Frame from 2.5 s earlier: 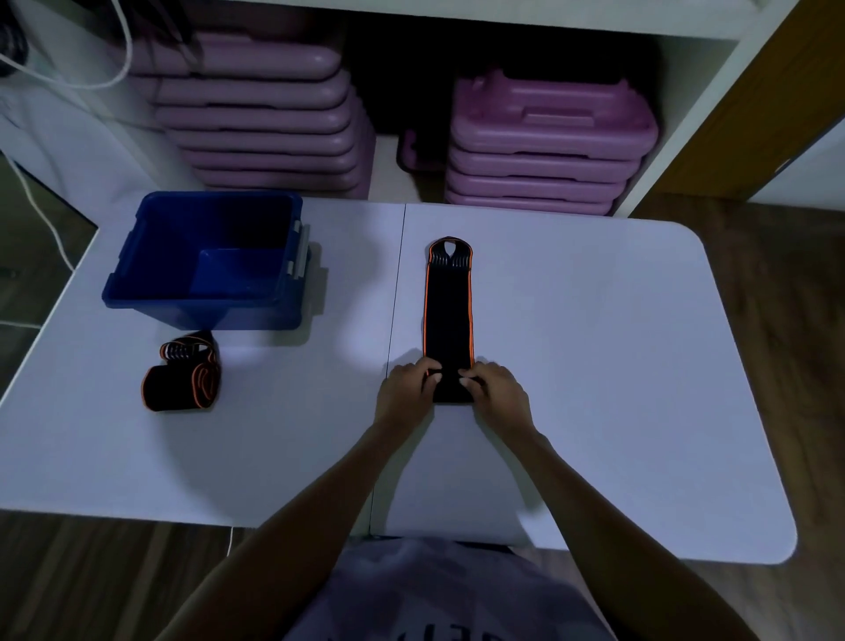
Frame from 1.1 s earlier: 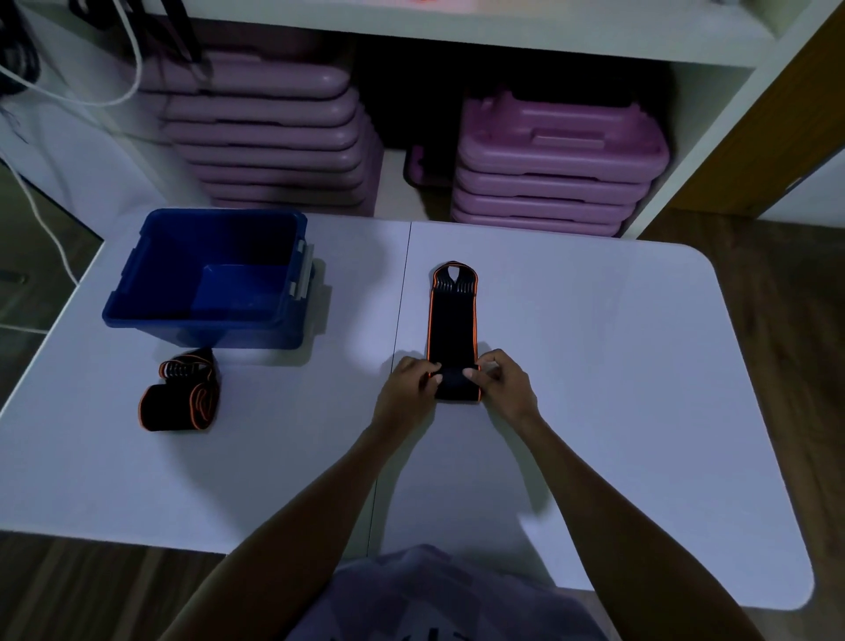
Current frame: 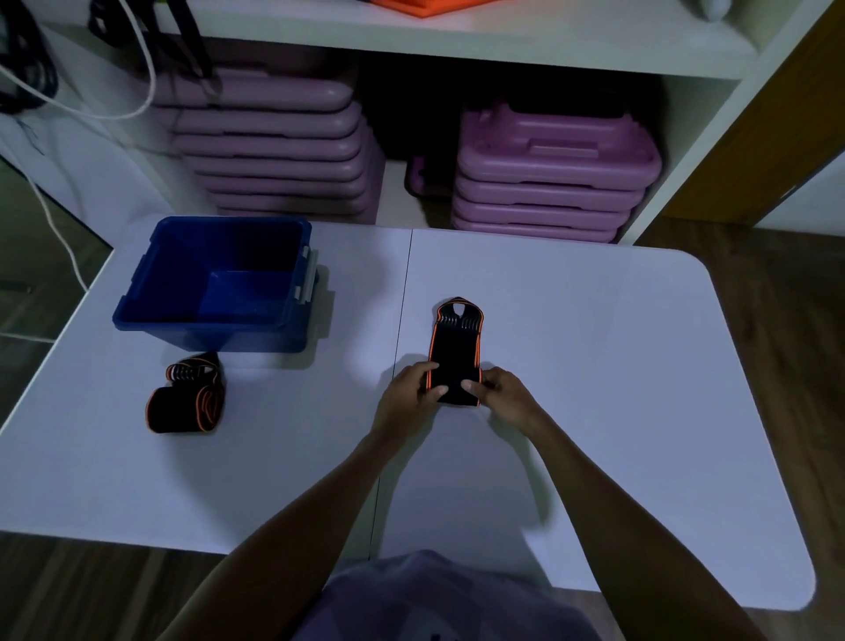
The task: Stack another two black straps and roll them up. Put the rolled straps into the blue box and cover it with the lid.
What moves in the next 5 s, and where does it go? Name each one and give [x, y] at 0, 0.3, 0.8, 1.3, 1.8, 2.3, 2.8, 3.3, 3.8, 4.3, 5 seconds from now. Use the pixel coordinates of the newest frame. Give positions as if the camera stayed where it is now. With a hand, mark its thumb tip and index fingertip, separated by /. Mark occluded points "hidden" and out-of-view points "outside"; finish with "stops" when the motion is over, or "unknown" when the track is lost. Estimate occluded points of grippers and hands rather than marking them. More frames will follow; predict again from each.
black strap bundle with orange edges: [456, 358] [455, 362] [456, 366] [452, 364] [455, 367] [431, 354] [209, 249] [208, 280] [200, 261] [198, 262] [186, 261]
left hand: [441, 387]/[435, 367] [446, 412]/[436, 368] [445, 396]/[440, 373] [442, 369]/[433, 378] [457, 393]/[443, 366] [415, 372]/[409, 353] [159, 308]/[121, 289] [166, 312]/[117, 288] [163, 313]/[121, 289] [165, 311]/[118, 288] [116, 324]/[91, 306]
right hand: [464, 383]/[463, 390] [464, 384]/[480, 376] [471, 380]/[469, 378] [469, 384]/[471, 388] [465, 368]/[467, 364] [446, 359]/[448, 343] [211, 250]/[222, 230] [200, 278]/[217, 269] [185, 266]/[206, 258] [190, 273]/[208, 259] [165, 279]/[158, 272]

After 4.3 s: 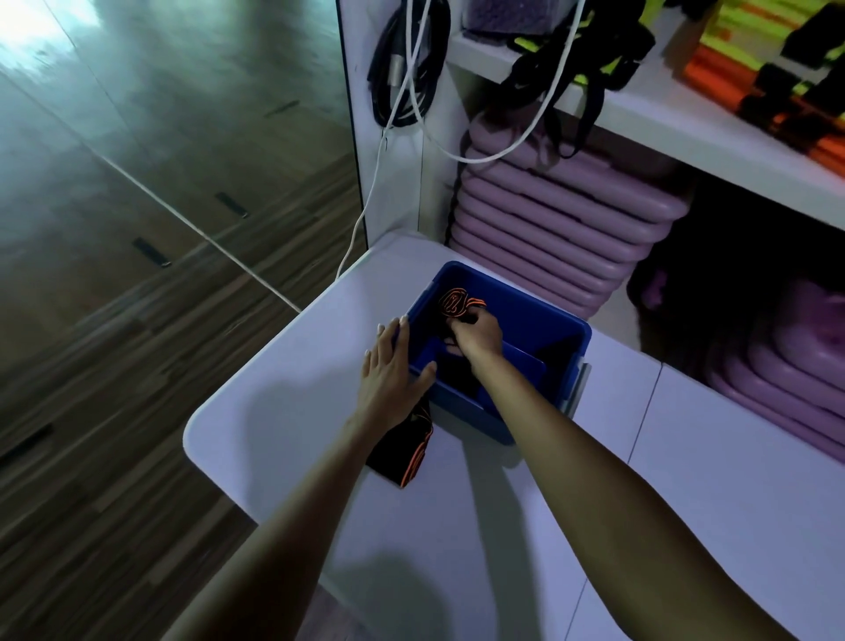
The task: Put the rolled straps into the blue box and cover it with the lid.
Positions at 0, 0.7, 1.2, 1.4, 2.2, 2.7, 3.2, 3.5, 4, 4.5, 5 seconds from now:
rolled black strap with orange edges: [403, 445] [403, 445] [395, 439] [393, 438] [440, 346] [434, 347] [450, 334] hidden hidden hidden hidden
left hand: [430, 359]/[400, 316] [392, 355]/[375, 325] [372, 445]/[375, 452] [371, 448]/[379, 455] [407, 350]/[390, 324] [407, 350]/[390, 322] [432, 327]/[417, 310] [794, 61]/[806, 50] unknown
right hand: [451, 321]/[464, 310] [473, 350]/[467, 338] [389, 467]/[405, 456] [398, 463]/[407, 443] [426, 364]/[444, 354] [422, 360]/[423, 356] [468, 339]/[472, 326] outside unknown

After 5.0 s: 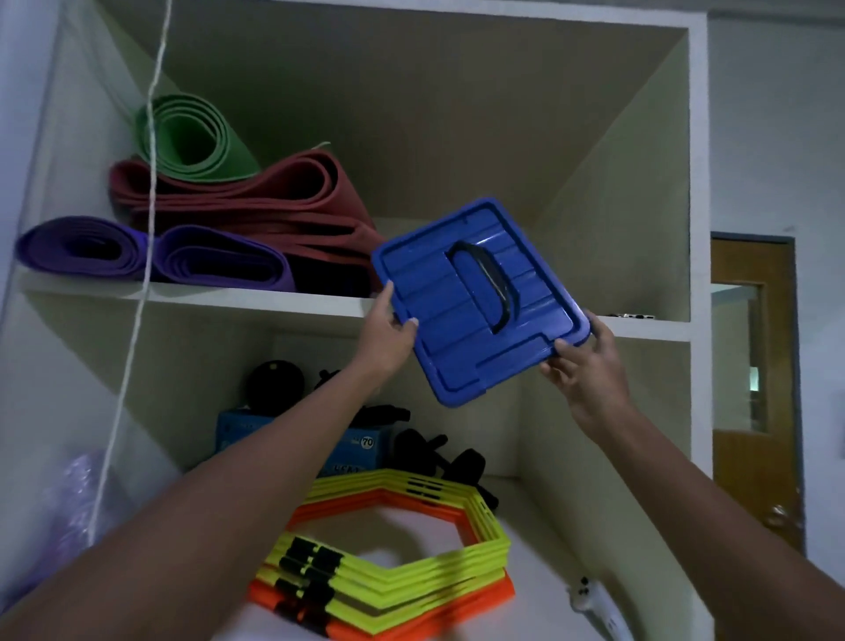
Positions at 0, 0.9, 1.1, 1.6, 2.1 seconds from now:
blue lid with handle: [479, 299] outside outside outside outside
left hand: [416, 317]/[392, 279] outside outside outside outside
right hand: [555, 346]/[573, 314] outside outside outside outside

